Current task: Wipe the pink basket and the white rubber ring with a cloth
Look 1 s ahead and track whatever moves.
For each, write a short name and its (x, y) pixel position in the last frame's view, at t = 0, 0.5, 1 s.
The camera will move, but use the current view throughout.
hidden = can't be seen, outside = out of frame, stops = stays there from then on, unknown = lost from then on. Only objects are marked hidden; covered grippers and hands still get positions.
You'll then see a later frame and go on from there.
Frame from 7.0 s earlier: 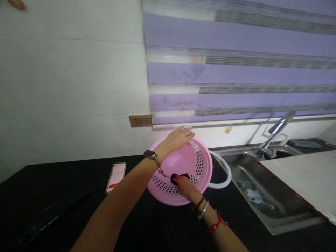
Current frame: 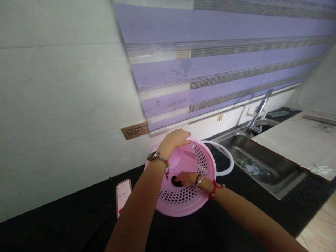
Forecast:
black cloth: hidden (185, 189) (179, 163)

